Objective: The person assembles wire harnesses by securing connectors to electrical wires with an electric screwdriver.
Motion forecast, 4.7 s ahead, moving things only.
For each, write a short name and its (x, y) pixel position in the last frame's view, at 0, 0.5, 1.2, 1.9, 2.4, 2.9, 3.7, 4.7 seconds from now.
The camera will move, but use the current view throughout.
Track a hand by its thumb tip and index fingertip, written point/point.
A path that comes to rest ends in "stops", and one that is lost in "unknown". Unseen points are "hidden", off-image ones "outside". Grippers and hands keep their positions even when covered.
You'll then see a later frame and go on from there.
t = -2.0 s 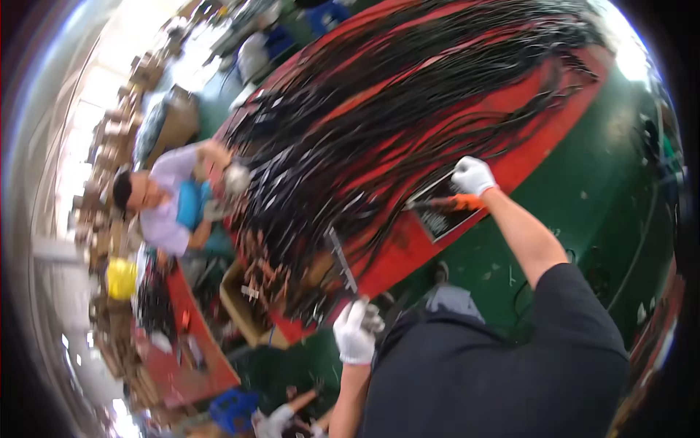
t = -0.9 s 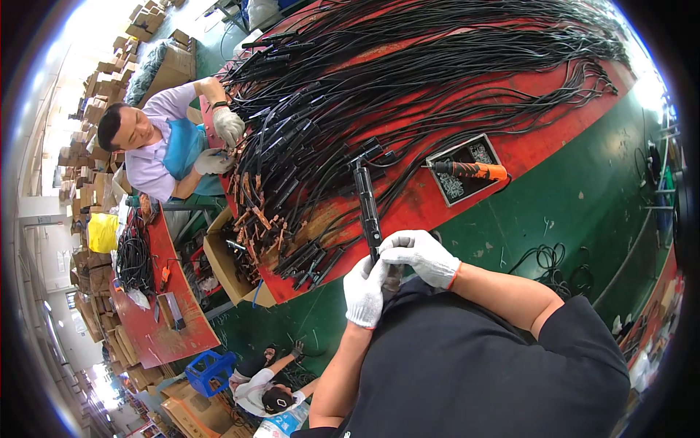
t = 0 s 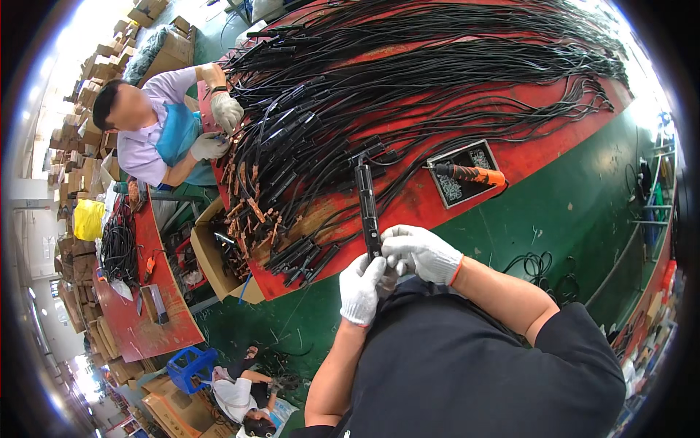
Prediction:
orange and black electric screwdriver: (471, 174) (471, 174) (471, 174) (474, 174) (494, 191) (505, 216) (550, 242) (504, 251)
black clamp connector with cable: (369, 210) (352, 214) (354, 214) (358, 215) (357, 213) (364, 210) (370, 208) (383, 217)
left hand: (383, 259)/(391, 258) (362, 260)/(369, 258) (366, 261)/(372, 258) (367, 263)/(375, 261) (367, 262)/(374, 258) (375, 260)/(377, 258) (378, 257)/(381, 257) (393, 272)/(395, 271)
right hand: (388, 248)/(385, 244) (411, 224)/(411, 224) (432, 207)/(435, 205) (481, 161)/(478, 173) (514, 175)/(506, 176) (551, 192)/(517, 170) (568, 243)/(564, 218) (495, 260)/(509, 226)

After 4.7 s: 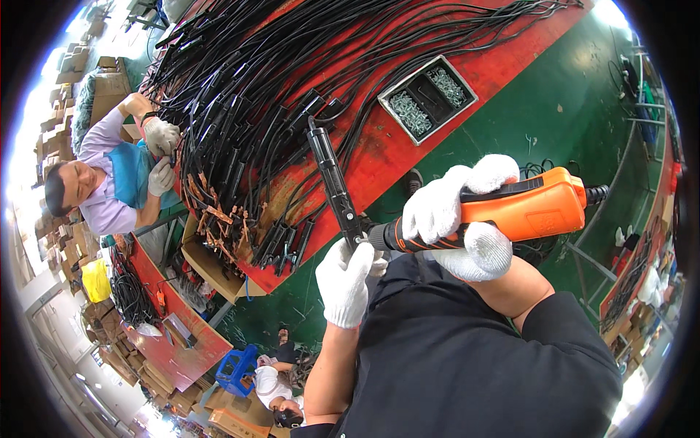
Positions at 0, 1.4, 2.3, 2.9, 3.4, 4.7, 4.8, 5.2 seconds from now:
orange and black electric screwdriver: (487, 216) (449, 214) (351, 204) (439, 231) (452, 234) (393, 215) (398, 193) (435, 186)
black clamp connector with cable: (336, 186) (351, 193) (345, 233) (331, 212) (333, 212) (308, 242) (296, 246) (291, 236)
left hand: (363, 247)/(369, 243) (370, 241)/(374, 237) (324, 222)/(357, 228) (313, 226)/(346, 239) (313, 226)/(347, 254) (294, 257)/(308, 269) (285, 255)/(290, 269) (275, 238)/(274, 245)
right hand: (471, 240)/(486, 180) (383, 233)/(393, 198) (345, 226)/(322, 199) (461, 223)/(464, 158) (453, 221)/(455, 167) (444, 151)/(425, 131) (435, 130)/(424, 121) (459, 138)/(457, 145)

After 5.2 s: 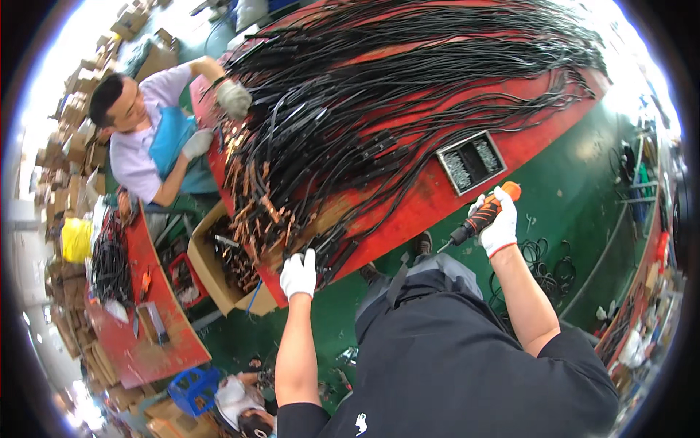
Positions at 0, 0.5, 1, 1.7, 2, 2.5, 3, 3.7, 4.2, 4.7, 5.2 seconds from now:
orange and black electric screwdriver: (485, 215) (488, 180) (470, 152) (473, 158) stops
black clamp connector with copper jaws and cable: hidden hidden hidden hidden hidden (286, 234) (285, 229) (285, 242) (294, 238) (333, 238) (326, 240)
left hand: (311, 252)/(303, 261) (303, 252)/(294, 255) (312, 265)/(299, 270) (294, 240)/(280, 224) (289, 237)/(281, 231) (293, 236)/(282, 239) (287, 230)/(278, 239) (274, 234)/(278, 251) (277, 236)/(291, 236) (323, 239)/(338, 241) (304, 240)/(315, 241)
right hand: (496, 188)/(492, 195) (505, 170)/(493, 174) (488, 151)/(474, 161) (490, 167)/(481, 176) (476, 169)/(472, 177) (455, 175)/(452, 180) (429, 181)/(430, 183) (440, 194)/(438, 197) (427, 182)/(424, 187) (387, 186)/(386, 191) (355, 200)/(356, 205)

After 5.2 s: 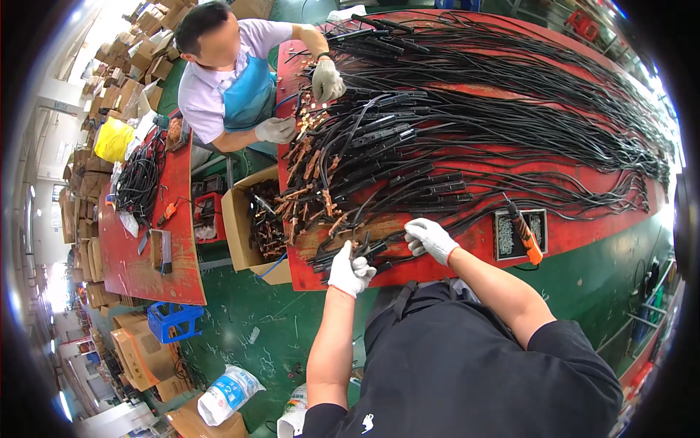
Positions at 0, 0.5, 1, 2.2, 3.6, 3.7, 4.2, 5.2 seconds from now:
black clamp connector with copper jaws and cable: (366, 250) (363, 248) (382, 254) (381, 265) (390, 265) (390, 265) (399, 261) (396, 265)
left hand: (346, 241)/(356, 246) (348, 242)/(359, 246) (370, 243)/(385, 253) (349, 315)/(356, 311) (367, 309)/(358, 290) (368, 308)/(359, 289) (382, 298)/(375, 277) (385, 295)/(374, 272)
right hand: (409, 227)/(406, 229) (365, 219)/(363, 218) (374, 220)/(374, 215) (414, 209)/(411, 216) (379, 260)/(383, 260) (380, 259)/(384, 259) (383, 270)/(387, 266) (394, 267)/(385, 269)

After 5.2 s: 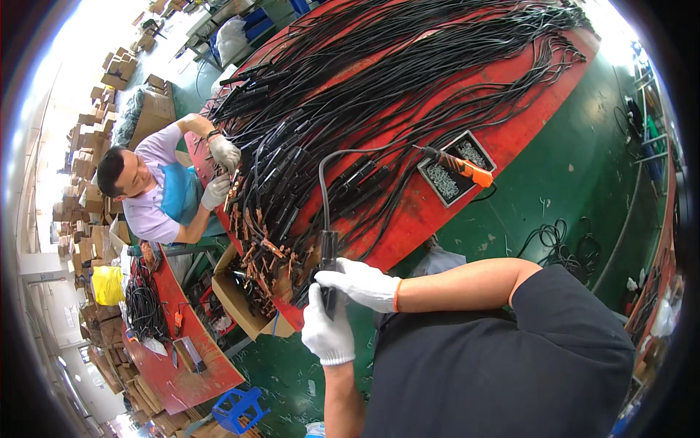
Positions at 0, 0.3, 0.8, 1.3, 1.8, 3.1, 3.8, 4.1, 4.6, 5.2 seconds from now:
black clamp connector with copper jaws and cable: (328, 272) (379, 247) (394, 245) (380, 246) (378, 243) (361, 229) (371, 211) (365, 219) (360, 234) (367, 238)
left hand: (338, 300)/(313, 286) (395, 284)/(363, 261) (405, 284)/(377, 263) (361, 270)/(385, 270) (357, 254)/(369, 252) (341, 237)/(346, 221) (386, 256)/(369, 240) (366, 271)/(380, 267) (372, 288)/(384, 279) (378, 296)/(386, 285)
right hand: (320, 275)/(322, 279) (366, 250)/(367, 241) (386, 234)/(389, 233) (359, 235)/(340, 213) (355, 211)/(356, 211) (350, 194)/(348, 206) (356, 183)/(363, 169) (357, 228)/(361, 225) (358, 266)/(359, 260) (371, 252)/(367, 264)

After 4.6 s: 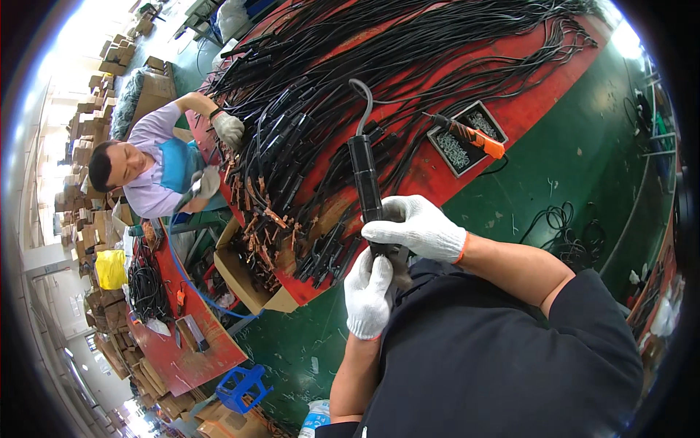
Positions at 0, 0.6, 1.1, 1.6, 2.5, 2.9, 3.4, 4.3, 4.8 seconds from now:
black clamp connector with copper jaws and cable: (369, 197) (376, 202) (380, 201) (376, 194) (364, 204) (366, 206) (365, 206) (381, 199) (379, 187)
left hand: (381, 256)/(393, 247) (388, 265)/(396, 254) (398, 265)/(400, 251) (393, 256)/(397, 245) (383, 252)/(388, 242) (386, 254)/(390, 244) (385, 254)/(390, 244) (394, 254)/(400, 244) (395, 243)/(403, 241)
right hand: (367, 231)/(368, 226) (381, 216)/(376, 229) (384, 212)/(383, 227) (383, 208)/(376, 218) (456, 154)/(456, 155) (453, 154)/(453, 154) (420, 180)/(411, 174) (390, 239)/(390, 230) (387, 229)/(399, 205)

